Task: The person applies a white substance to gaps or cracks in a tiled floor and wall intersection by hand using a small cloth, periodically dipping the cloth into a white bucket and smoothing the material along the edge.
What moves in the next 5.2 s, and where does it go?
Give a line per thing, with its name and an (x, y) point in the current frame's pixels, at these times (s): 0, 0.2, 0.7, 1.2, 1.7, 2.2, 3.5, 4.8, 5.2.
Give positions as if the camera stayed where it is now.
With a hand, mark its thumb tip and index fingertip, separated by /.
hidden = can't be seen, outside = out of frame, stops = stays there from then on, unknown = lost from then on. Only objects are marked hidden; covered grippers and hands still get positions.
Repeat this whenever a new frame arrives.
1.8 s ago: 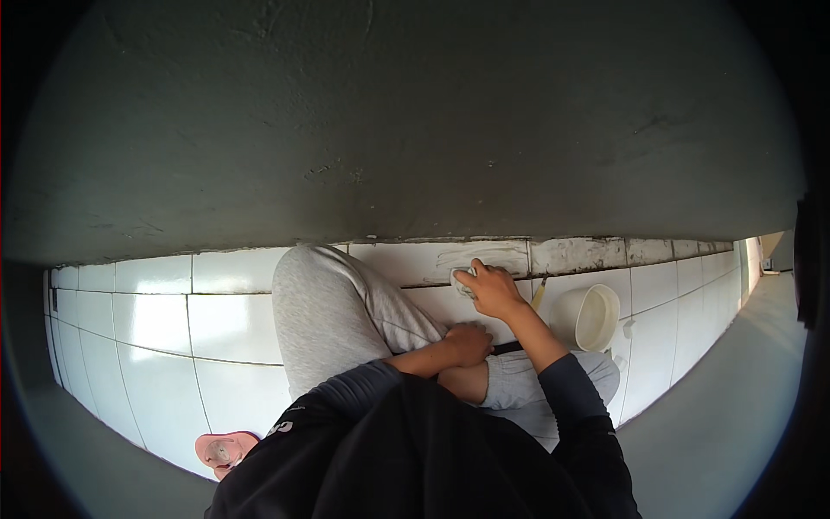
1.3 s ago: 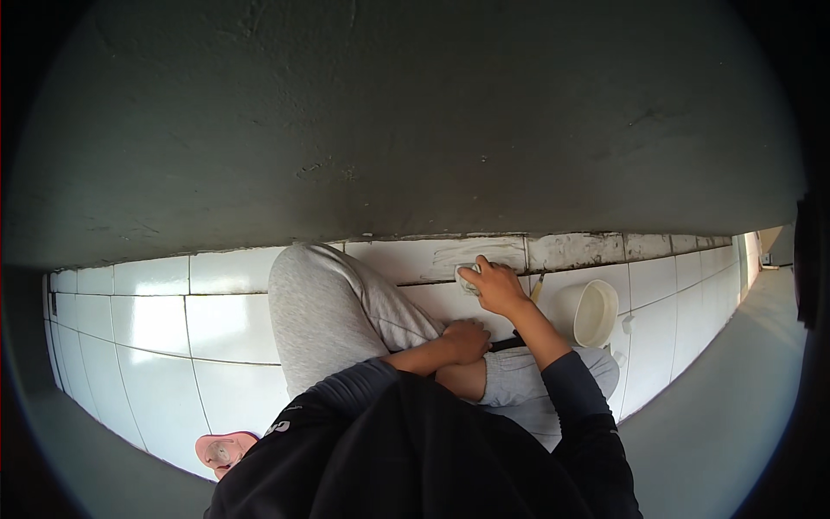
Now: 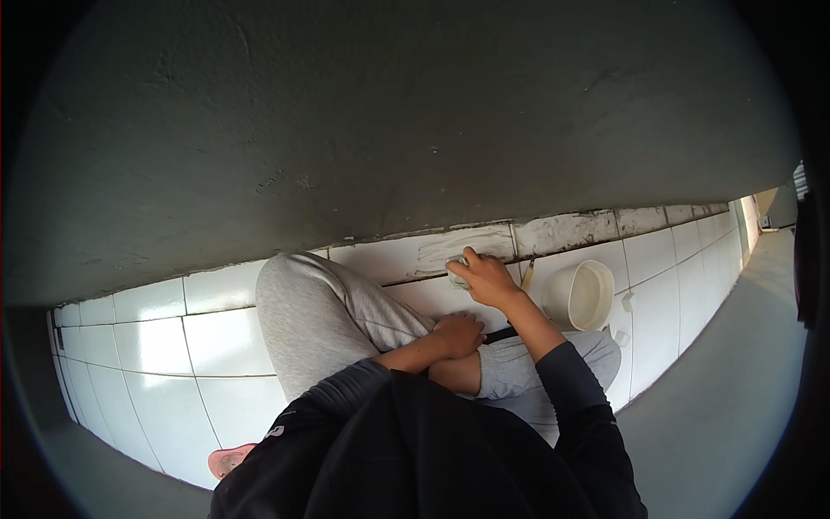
small crumpled pale cloth: (456, 272) (440, 275) (419, 277) (456, 271) (472, 270) (493, 267) (494, 265) (422, 277) (483, 265)
right hand: (472, 277)/(453, 267) (458, 278)/(437, 270) (435, 278)/(418, 271) (472, 276)/(451, 266) (489, 274)/(469, 264) (511, 270)/(489, 259) (509, 271)/(489, 261) (448, 280)/(426, 270) (497, 273)/(476, 261)

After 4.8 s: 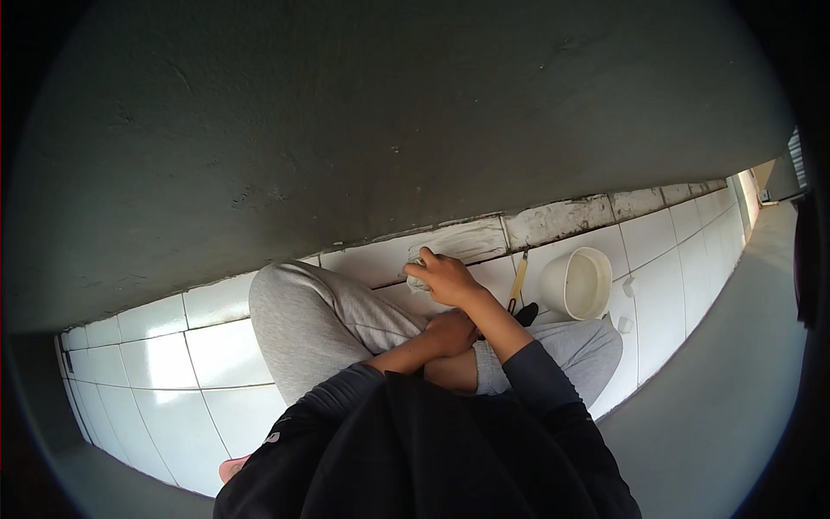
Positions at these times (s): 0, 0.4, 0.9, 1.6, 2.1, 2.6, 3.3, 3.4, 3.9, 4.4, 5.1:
small crumpled pale cloth: (415, 276) (477, 260) (475, 263) (465, 266) (478, 261) (440, 268) (465, 264) (474, 261) (457, 266) (420, 272) (449, 266)
right hand: (442, 278)/(419, 269) (491, 267)/(469, 257) (488, 267)/(465, 257) (480, 270)/(457, 261) (493, 267)/(470, 256) (464, 271)/(437, 263) (483, 268)/(459, 260) (492, 266)/(468, 258) (478, 269)/(452, 260) (447, 275)/(422, 266) (472, 271)/(450, 261)

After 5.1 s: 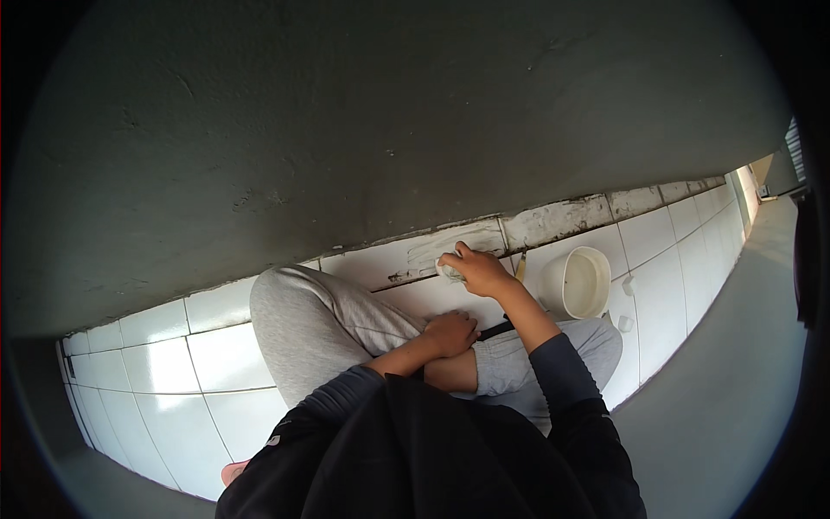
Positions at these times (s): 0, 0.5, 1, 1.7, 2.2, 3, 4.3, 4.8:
small crumpled pale cloth: (447, 269) (400, 282) (437, 275) (419, 276) (495, 249) (525, 201) (618, 260) (578, 271)
left hand: (479, 334)/(469, 328) (482, 332)/(472, 331) (482, 333)/(473, 327) (481, 334)/(472, 329) (475, 326)/(469, 322) (254, 184)/(243, 175) (499, 334)/(504, 323) (562, 278)/(543, 262)
right hand: (471, 273)/(448, 263) (424, 284)/(402, 275) (456, 277)/(431, 270) (439, 282)/(416, 274) (496, 265)/(489, 246) (555, 184)/(537, 177) (634, 248)/(632, 241) (573, 270)/(578, 256)

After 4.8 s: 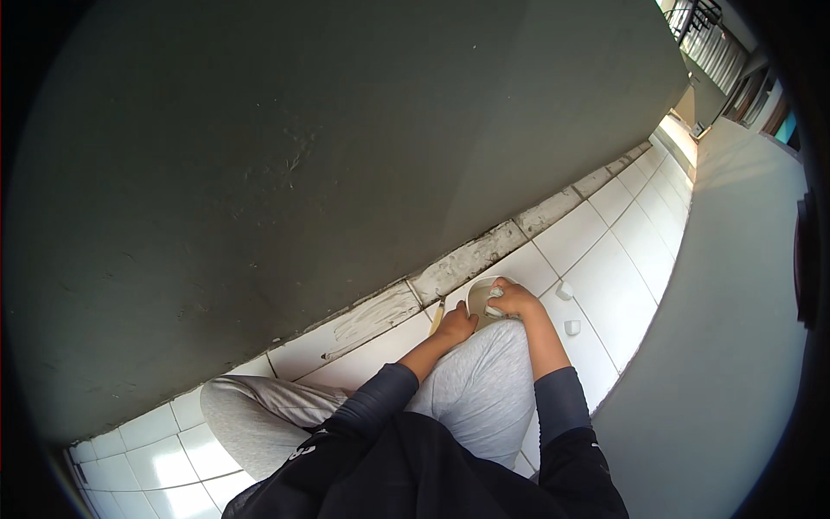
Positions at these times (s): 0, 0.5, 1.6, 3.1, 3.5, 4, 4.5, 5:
small crumpled pale cloth: (495, 301) (482, 273) (460, 268) (331, 361) (354, 346) (347, 349) (347, 348) (341, 353)
small white plastic bucket: (490, 300) (476, 288) (454, 269) stops
left hand: (480, 313)/(462, 305) (454, 296)/(448, 294) (398, 386)/(395, 368) (375, 408)/(372, 399) (370, 412)/(364, 415) (374, 407)/(365, 413) (375, 404)/(364, 412) (376, 402)/(369, 405)
right hand: (488, 302)/(493, 287) (478, 284)/(483, 267) (457, 270)/(461, 258) (340, 366)/(333, 347) (359, 357)/(348, 339) (359, 360)/(341, 345) (358, 360)/(339, 347) (352, 360)/(332, 352)

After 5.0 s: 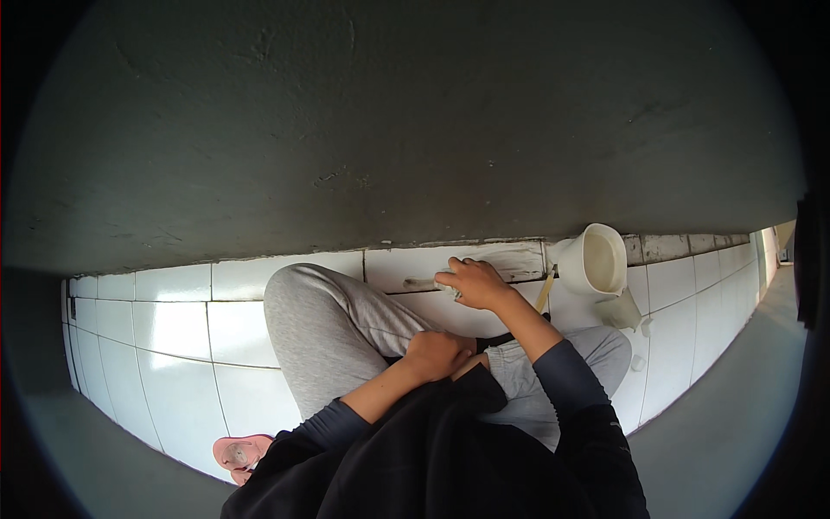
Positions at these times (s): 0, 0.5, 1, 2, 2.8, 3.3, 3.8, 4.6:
small crumpled pale cloth: (449, 284) (431, 288) (415, 281) (444, 284) (442, 281) (413, 284) (441, 283) (422, 282)
right hand: (456, 297)/(440, 280) (447, 290)/(423, 285) (435, 292)/(414, 289) (458, 289)/(439, 289) (461, 289)/(441, 289) (435, 289)/(417, 290) (460, 289)/(442, 290) (443, 291)/(423, 290)

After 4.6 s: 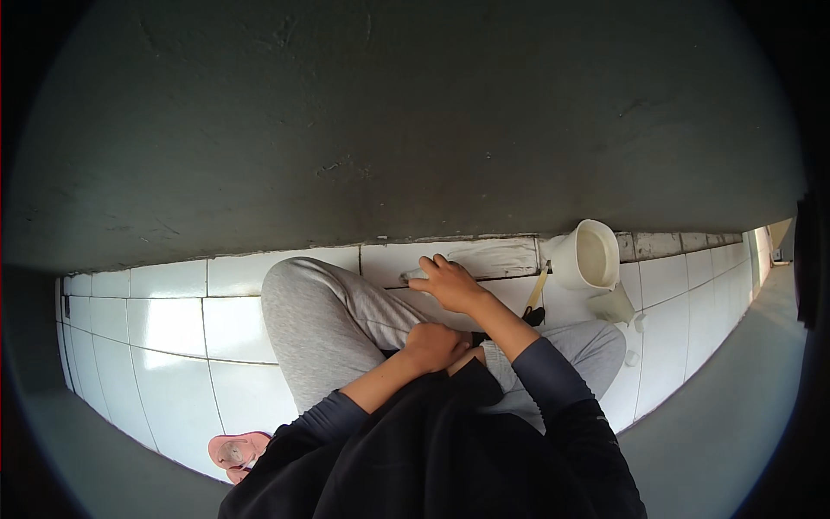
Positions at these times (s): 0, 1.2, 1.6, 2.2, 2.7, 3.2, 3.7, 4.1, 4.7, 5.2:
small crumpled pale cloth: (418, 278) (403, 280) (458, 276) (500, 273) (490, 272) (450, 275) (459, 274) (516, 271) (513, 269) (491, 259)
right hand: (439, 286)/(419, 285) (421, 288)/(403, 286) (468, 285)/(454, 285) (507, 283)/(491, 278) (505, 282)/(486, 280) (471, 284)/(452, 284) (479, 285)/(463, 283) (525, 282)/(508, 277) (520, 278)/(505, 273) (503, 270)/(486, 259)

